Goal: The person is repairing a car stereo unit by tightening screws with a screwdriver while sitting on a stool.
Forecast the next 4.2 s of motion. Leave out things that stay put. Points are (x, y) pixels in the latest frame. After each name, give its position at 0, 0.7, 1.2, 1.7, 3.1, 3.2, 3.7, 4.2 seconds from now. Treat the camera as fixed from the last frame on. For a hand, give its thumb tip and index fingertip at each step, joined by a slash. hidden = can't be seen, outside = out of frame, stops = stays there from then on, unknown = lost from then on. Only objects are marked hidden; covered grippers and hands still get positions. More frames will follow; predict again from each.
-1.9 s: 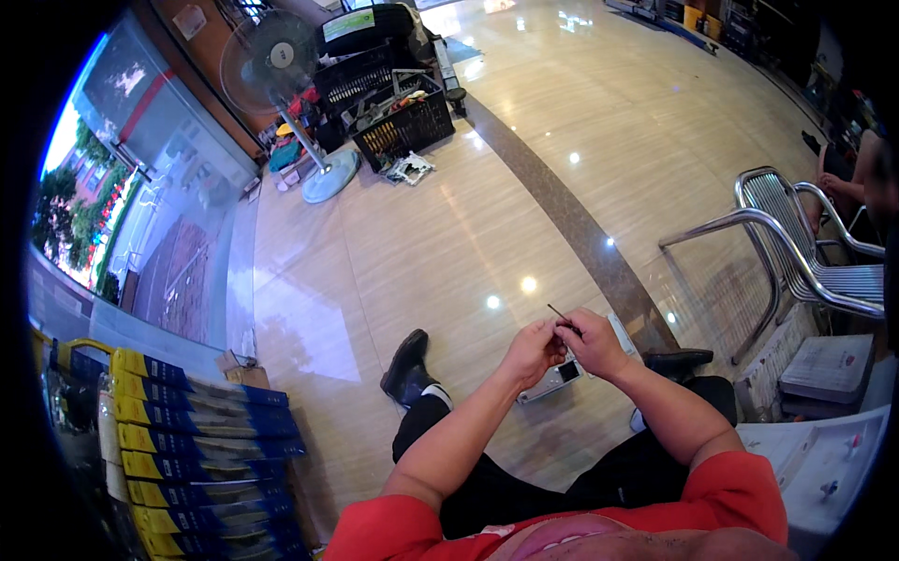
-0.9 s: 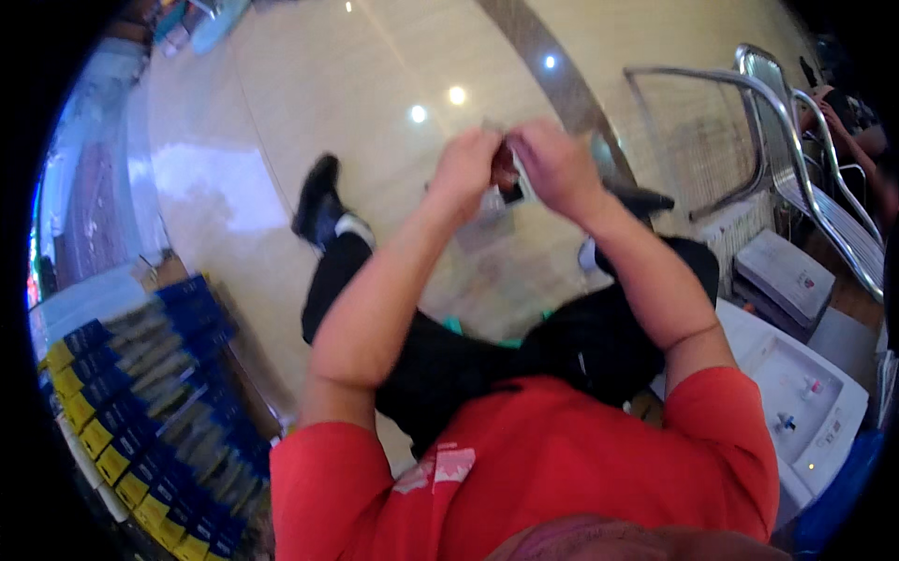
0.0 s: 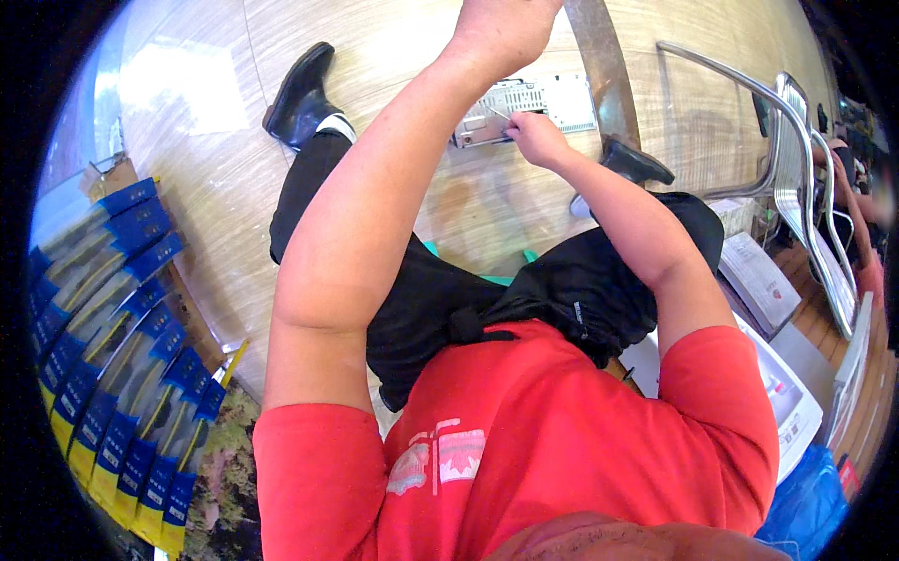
small screwdriver: (504, 118) (496, 121) (503, 118) (530, 107) (518, 117) stops
left hand: outside outside (557, 7)/outside (551, 14)/(533, 4) (565, 27)/(544, 12) stops
right hand: (508, 132)/(511, 131) (504, 133)/(510, 130) (504, 132)/(514, 128) (541, 118)/(538, 111) (531, 139)/(528, 136) (531, 138)/(528, 136) (531, 137)/(527, 133) (533, 143)/(531, 139)

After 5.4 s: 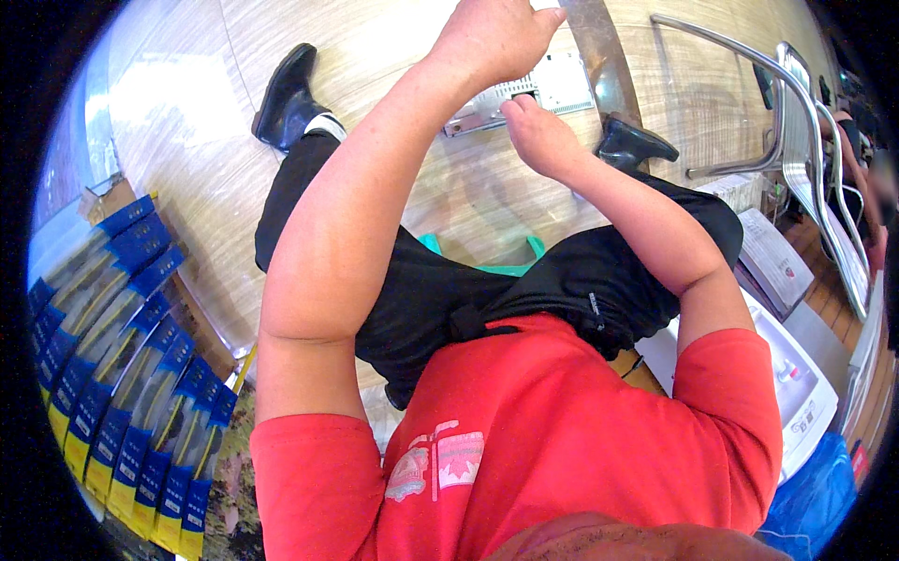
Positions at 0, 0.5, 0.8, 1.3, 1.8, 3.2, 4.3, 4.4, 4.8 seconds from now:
left hand: (559, 18)/(540, 9) (562, 15)/(541, 0) (561, 20)/(542, 7) (553, 13)/outside (548, 28)/(535, 9) (553, 34)/(539, 11) (567, 46)/(553, 24) (567, 44)/(554, 23) (554, 37)/(540, 16)
right hand: (518, 124)/(514, 116) (515, 125)/(509, 114) (517, 123)/(510, 113) (517, 123)/(505, 108) (506, 125)/(504, 118) (512, 124)/(496, 108) stops

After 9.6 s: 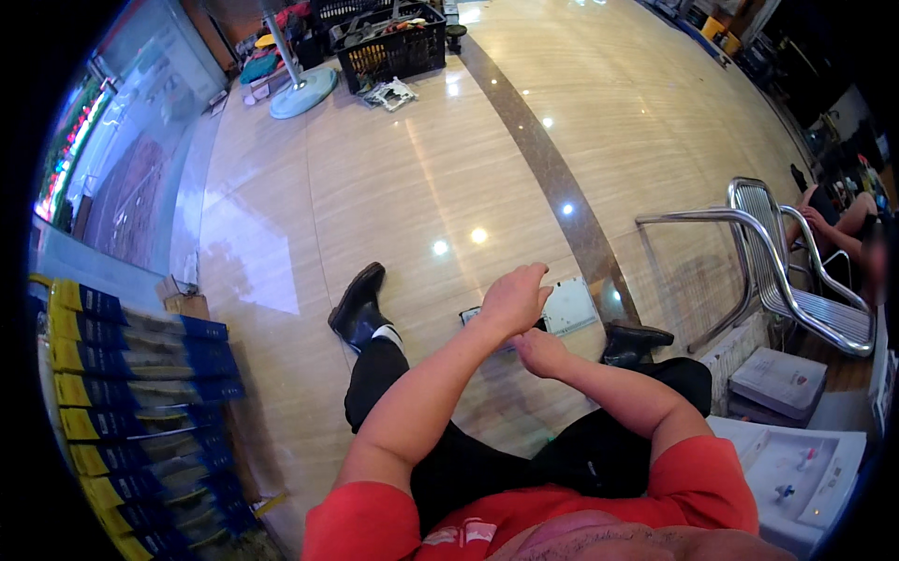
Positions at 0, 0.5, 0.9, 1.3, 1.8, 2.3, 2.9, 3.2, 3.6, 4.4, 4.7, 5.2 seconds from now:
left hand: (547, 290)/(542, 271) (538, 278)/(532, 259) (537, 278)/(531, 259) (538, 281)/(532, 261) (529, 270)/(520, 253) (526, 262)/(518, 244) (529, 266)/(519, 248) stops

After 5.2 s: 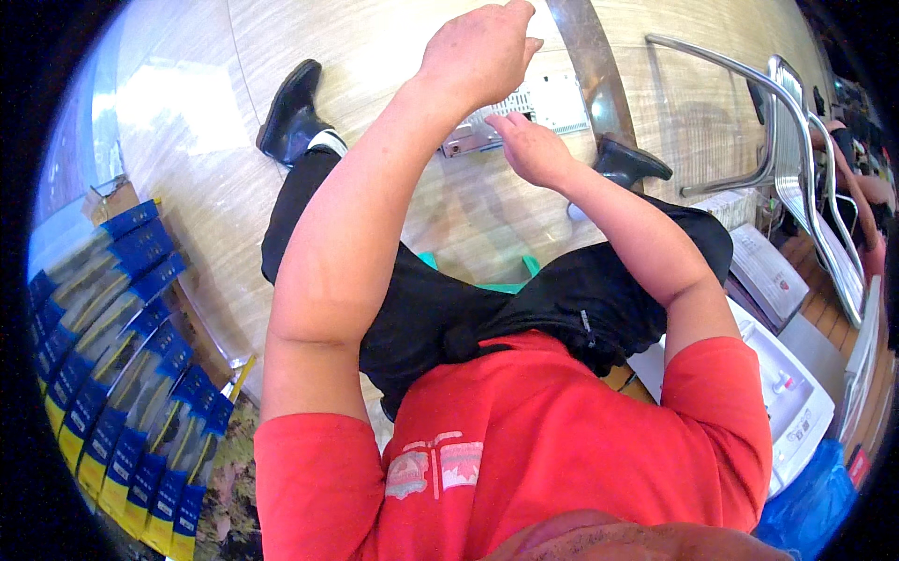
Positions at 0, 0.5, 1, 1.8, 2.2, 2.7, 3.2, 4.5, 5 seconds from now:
left hand: (531, 43)/(519, 17) (532, 43)/(519, 21) (535, 45)/(520, 21) (534, 45)/(520, 21) (537, 45)/(520, 24) (535, 47)/(519, 27) (523, 60)/(515, 32) stops

